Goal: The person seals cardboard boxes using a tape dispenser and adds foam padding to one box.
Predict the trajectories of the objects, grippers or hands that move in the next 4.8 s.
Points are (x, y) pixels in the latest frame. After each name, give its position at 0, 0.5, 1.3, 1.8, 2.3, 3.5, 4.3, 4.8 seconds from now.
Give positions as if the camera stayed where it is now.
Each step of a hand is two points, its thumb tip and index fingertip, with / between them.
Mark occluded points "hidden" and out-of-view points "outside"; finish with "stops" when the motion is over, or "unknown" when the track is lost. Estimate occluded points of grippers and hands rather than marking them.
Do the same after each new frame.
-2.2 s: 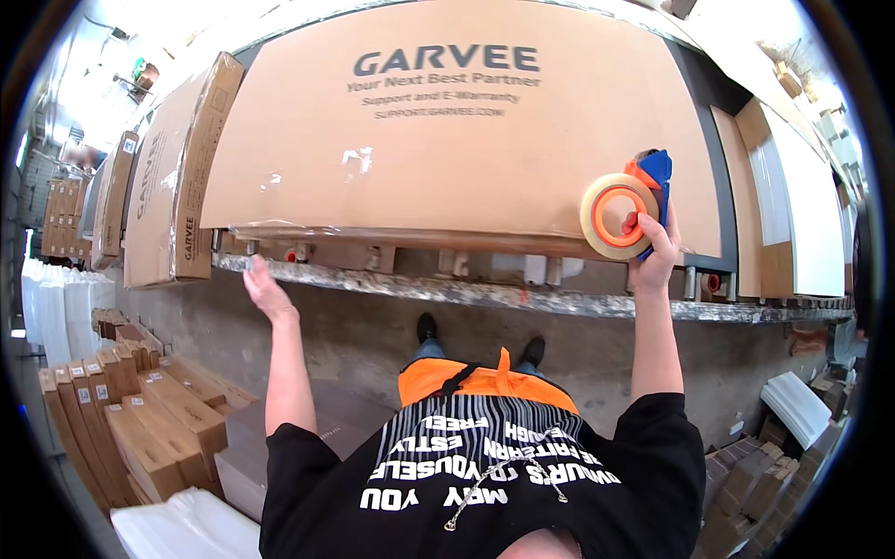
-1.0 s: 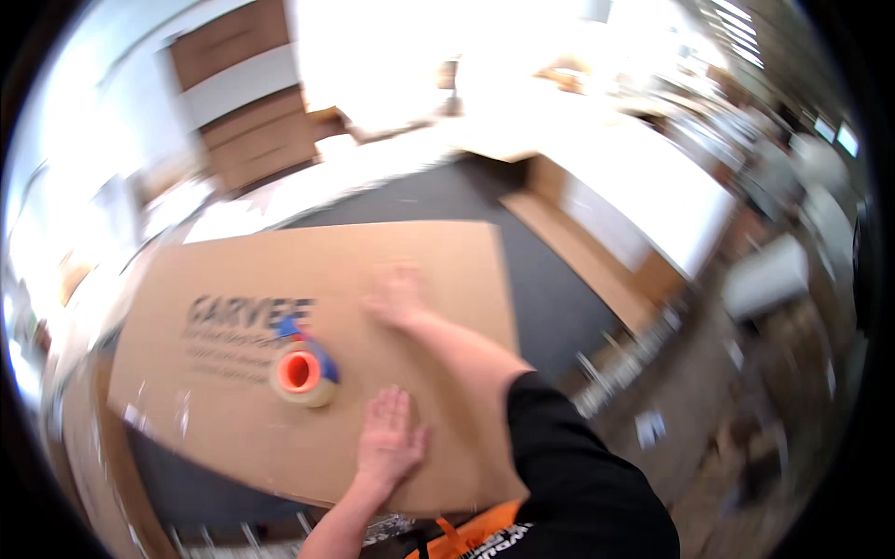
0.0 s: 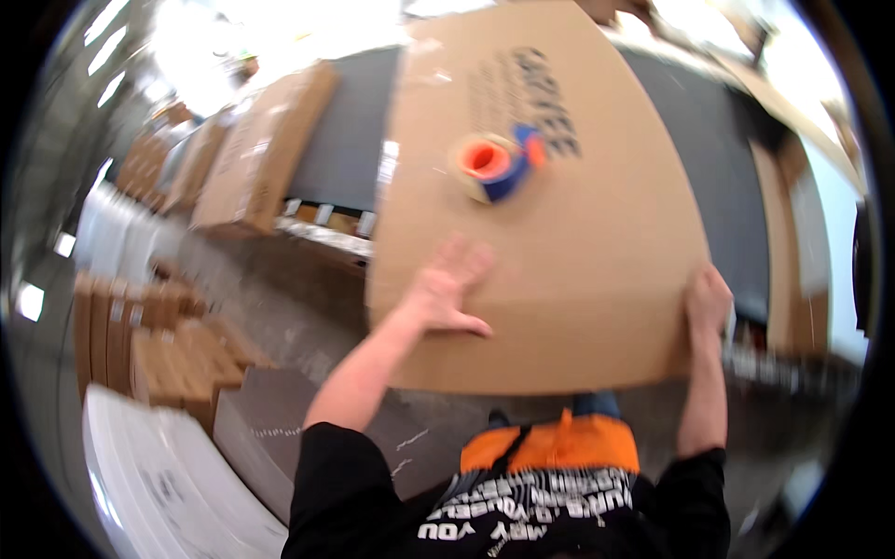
large GARVEE cardboard box: (531, 196) (554, 216) (516, 178) (498, 182) stops
blue and orange tape dispenser: (494, 164) (494, 164) (494, 164) (631, 219) (628, 403) (491, 326) (667, 384) (432, 359)
left hand: (485, 332)/(488, 256) (456, 303)/(465, 258) (534, 333)/(563, 283) (549, 326)/(578, 279) (551, 310)/(610, 266) (379, 287)/(379, 232) (341, 275)/(345, 234) (398, 278)/(416, 249)
right hand: (703, 267)/(699, 271) (640, 349)/(667, 330) (609, 269)/(630, 261) (577, 197)/(579, 182) (612, 390)/(626, 378) (358, 283)/(376, 283) (650, 404)/(665, 369) (482, 381)/(516, 354)

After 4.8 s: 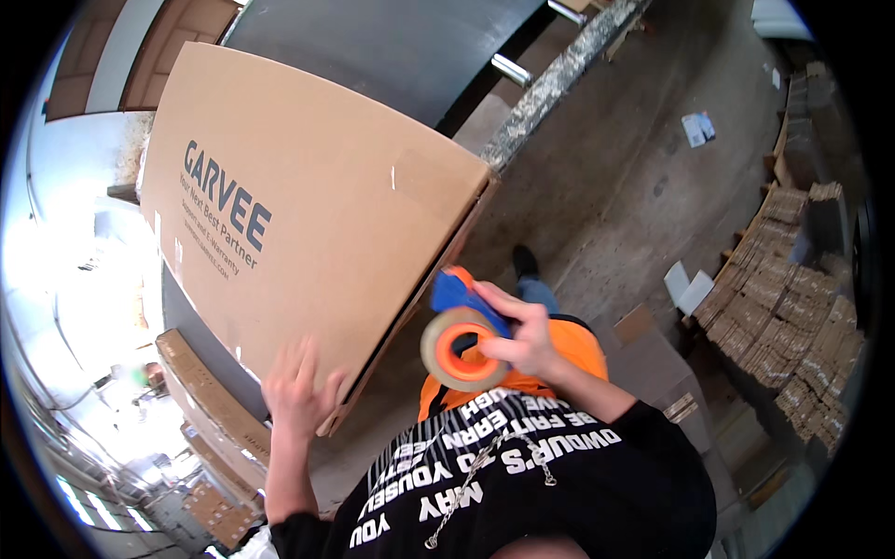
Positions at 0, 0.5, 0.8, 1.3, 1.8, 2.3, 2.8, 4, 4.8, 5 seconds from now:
blue and orange tape dispenser: (466, 335) (434, 336) (362, 432) (325, 460) (362, 449) (288, 408) (342, 423) (506, 258) (494, 302) (442, 197)
left hand: (349, 380)/(324, 352) (483, 221)/(469, 207) (399, 322)/(401, 307) (343, 423)/(347, 406) (328, 410)/(346, 405) (326, 421)/(332, 412) (317, 416)/(321, 421) (427, 300)/(361, 219) (403, 258)/(394, 229) (399, 249)/(378, 205)
right hand: (489, 339)/(475, 286) (457, 346)/(455, 286) (385, 429)/(382, 387) (331, 457)/(336, 434) (371, 439)/(371, 412) (299, 422)/(292, 404) (343, 427)/(343, 407) (513, 262)/(496, 212) (503, 295)/(472, 279) (461, 200)/(422, 193)

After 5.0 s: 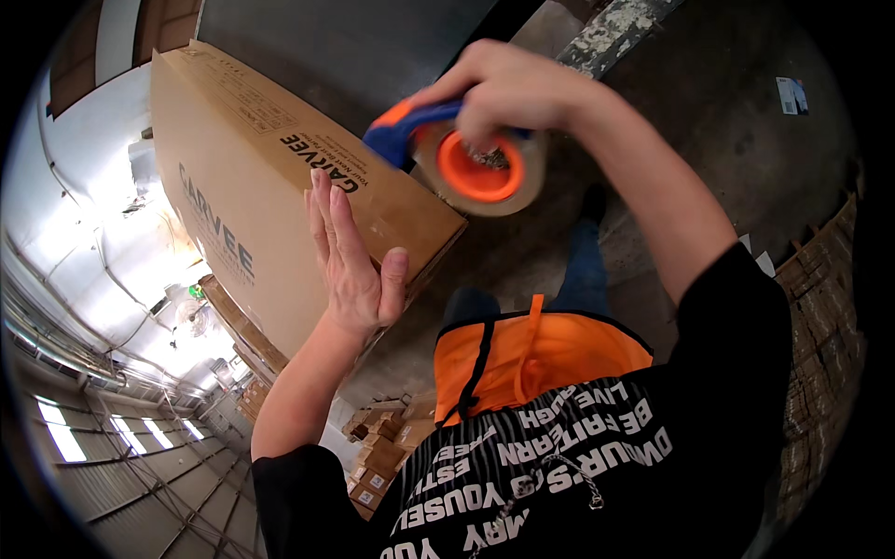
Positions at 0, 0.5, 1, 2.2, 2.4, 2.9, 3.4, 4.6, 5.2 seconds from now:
large GARVEE cardboard box: (273, 203) (273, 203) (273, 203) (273, 203) (229, 177) (241, 162) (246, 190) (294, 172) (276, 211)
blue and orange tape dispenser: (464, 157) (441, 367) (295, 403) (172, 231) (160, 243) (160, 243) (160, 243) (147, 138) (198, 236)
left hand: (390, 248)/(361, 187) (393, 244)/(402, 248) (306, 290)/(272, 283) (251, 296)/(259, 292) (219, 255)/(230, 250) (238, 278)/(241, 268) (338, 362)/(355, 357) (242, 293)/(249, 297) (253, 304)/(267, 305)
right hand: (487, 169)/(437, 148) (454, 382)/(419, 360) (433, 307)/(418, 225) (238, 92)/(246, 51) (395, 172)/(410, 121) (397, 217)/(429, 184) outside (179, 119)/(169, 110) (334, 300)/(318, 243)

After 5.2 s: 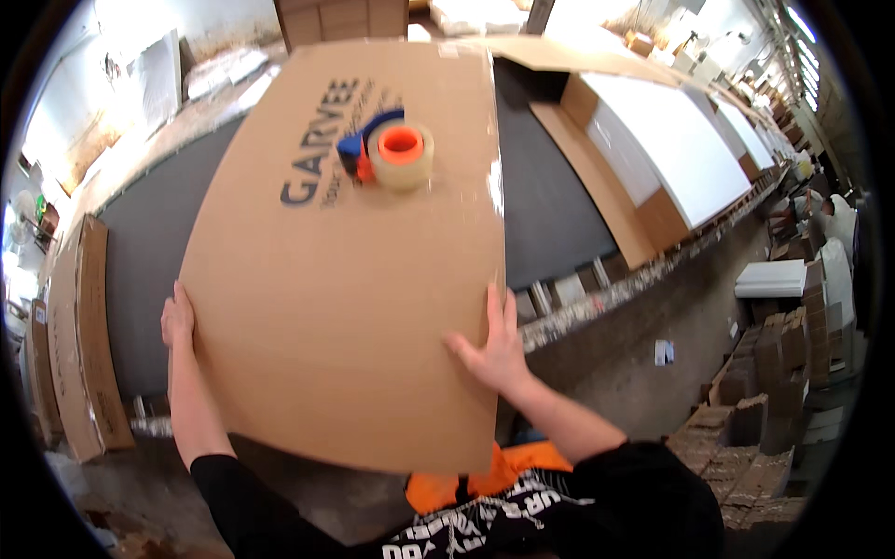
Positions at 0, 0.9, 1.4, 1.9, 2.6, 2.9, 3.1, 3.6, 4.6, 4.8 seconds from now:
large GARVEE cardboard box: (357, 238) (401, 287) (423, 259) (358, 263) stops
blue and orange tape dispenser: (392, 154) (392, 154) (392, 154) (391, 191) (561, 281) (573, 368) (530, 378) (260, 422) (612, 291) (594, 369)
left hand: (178, 285)/(174, 305) (461, 402)/(465, 342) (489, 393)/(490, 315) (500, 376)/(506, 323) (488, 364)/(489, 303) (481, 364)/(484, 306) (470, 369)/(474, 311) (312, 457)/(265, 398) (500, 311)/(498, 264) (482, 271)/(476, 232)
right hand: (447, 342)/(499, 284) (588, 329)/(603, 300) (591, 294)/(587, 272) (411, 174)/(388, 163) (565, 272)/(560, 250) (562, 374)/(563, 362) (524, 400)/(525, 384) (279, 427)/(278, 395) (622, 296)/(602, 277) (607, 367)/(582, 348)

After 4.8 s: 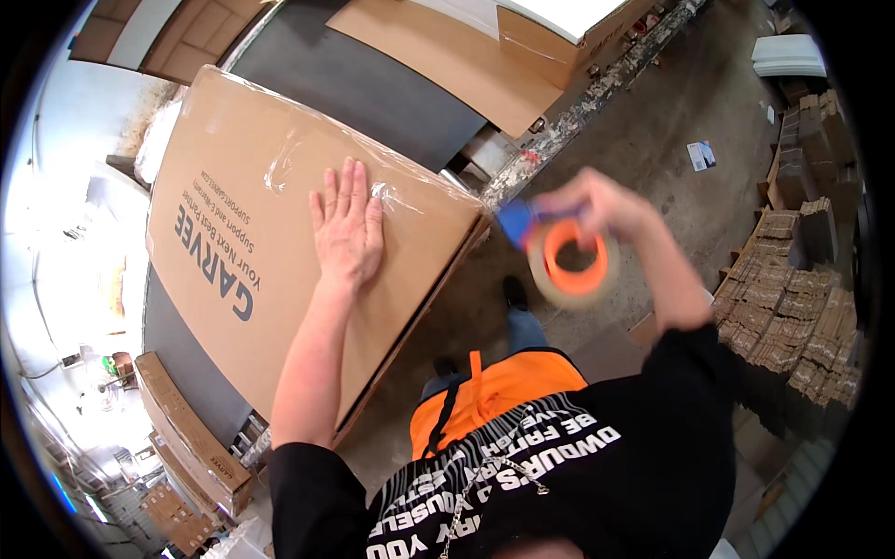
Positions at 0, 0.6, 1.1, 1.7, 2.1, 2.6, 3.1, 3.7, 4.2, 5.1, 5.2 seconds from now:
large GARVEE cardboard box: (294, 238) (294, 238) (294, 238) (294, 238) (294, 238) (294, 238) (294, 238) (294, 238) (294, 238) (259, 300) (255, 298)
blue and orange tape dispenser: (562, 252) (429, 362) (342, 465) (322, 486) (324, 459) (321, 455) (399, 478) (530, 357) (439, 329) (637, 344) (645, 335)
left hand: (377, 202)/(355, 165) (474, 253)/(465, 234) (364, 400)/(364, 383) (332, 443)/(337, 429) (319, 429)/(336, 426) (324, 452)/(321, 420) (296, 429)/(329, 424) (437, 280)/(426, 256) (445, 395)/(407, 325) (431, 365)/(413, 343) (434, 366)/(415, 341)
right hand: (581, 243)/(541, 227) (445, 368)/(446, 320) (358, 466)/(363, 434) (325, 491)/(335, 469) (329, 456)/(326, 433) (323, 454)/(329, 431) (407, 477)/(406, 459) (535, 365)/(546, 323) (453, 327)/(416, 309) (632, 351)/(651, 311) (640, 342)/(659, 305)

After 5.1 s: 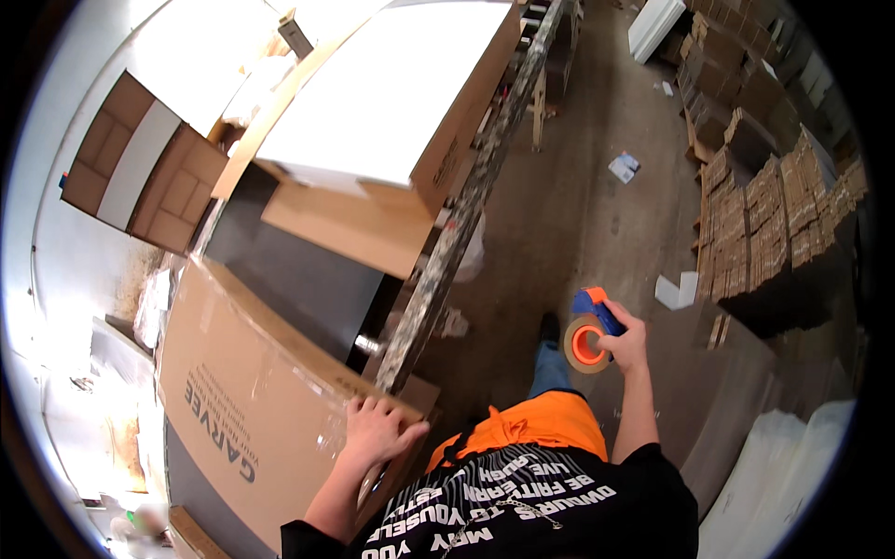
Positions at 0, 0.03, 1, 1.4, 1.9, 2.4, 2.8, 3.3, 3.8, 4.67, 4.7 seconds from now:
large GARVEE cardboard box: (266, 412) (262, 411) (228, 353) stops
blue and orange tape dispenser: (590, 333) (595, 322) (609, 61) (540, 11) (464, 8) stops
open cardboard box with white foam: (385, 119) (385, 119) (385, 119) (385, 119) (385, 119) (385, 119) (379, 139) (369, 132) (384, 153) (381, 131) (378, 129)
left hand: (420, 427)/(401, 416) (423, 427)/(403, 415) (473, 140)/(434, 118) (482, 134)/(443, 120) (480, 150)/(444, 128) (471, 120)/(431, 116) (418, 160)/(368, 178) (461, 105)/(428, 106) (470, 120)/(440, 123) (451, 135)/(420, 138) (448, 135)/(416, 137)
right hand: (597, 345)/(597, 305) (602, 334)/(604, 296) (624, 100)/(626, 91) (555, 22)/(559, 31) (492, 18)/(486, 18) (481, 53)/(460, 39) (472, 74)/(446, 61) (475, 91)/(445, 81) (370, 24)/(378, 33) (402, 38)/(401, 34) (408, 38)/(404, 32)

